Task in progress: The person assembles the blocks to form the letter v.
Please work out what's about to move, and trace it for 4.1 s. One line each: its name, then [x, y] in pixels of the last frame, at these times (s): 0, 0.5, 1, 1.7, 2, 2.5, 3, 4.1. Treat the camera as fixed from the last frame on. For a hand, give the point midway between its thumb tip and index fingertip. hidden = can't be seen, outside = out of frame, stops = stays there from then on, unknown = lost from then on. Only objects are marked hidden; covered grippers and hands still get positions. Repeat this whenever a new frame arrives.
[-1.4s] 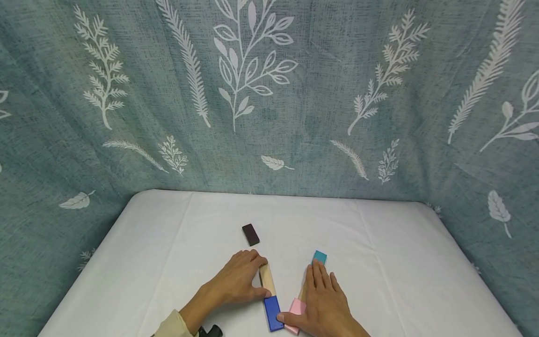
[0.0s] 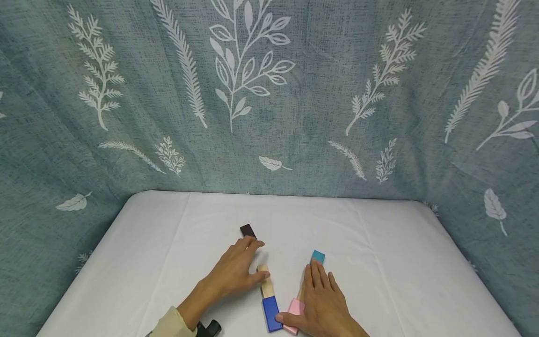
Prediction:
left hand: [273, 255] [270, 249] [267, 244] [266, 237] [265, 234] [263, 231] [261, 229] [257, 227]

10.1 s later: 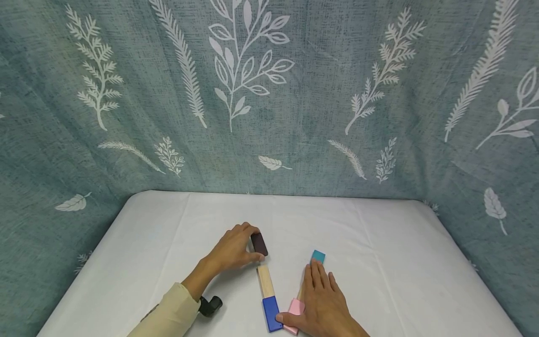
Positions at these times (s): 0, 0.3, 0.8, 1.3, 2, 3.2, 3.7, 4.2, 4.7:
left hand: [268, 242] [269, 246] [269, 248] [268, 249] [268, 250] [268, 250] [271, 254] [277, 273] [279, 280]

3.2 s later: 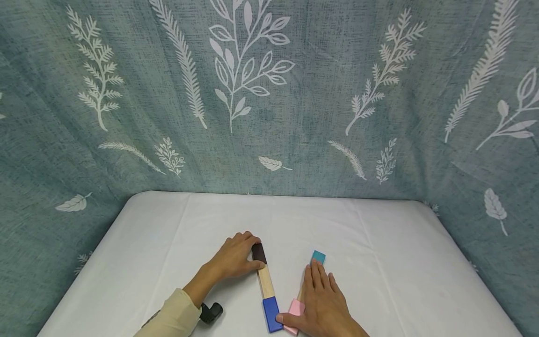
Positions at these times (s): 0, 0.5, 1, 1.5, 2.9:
left hand: [269, 251] [271, 254] [277, 273] [279, 281] unknown

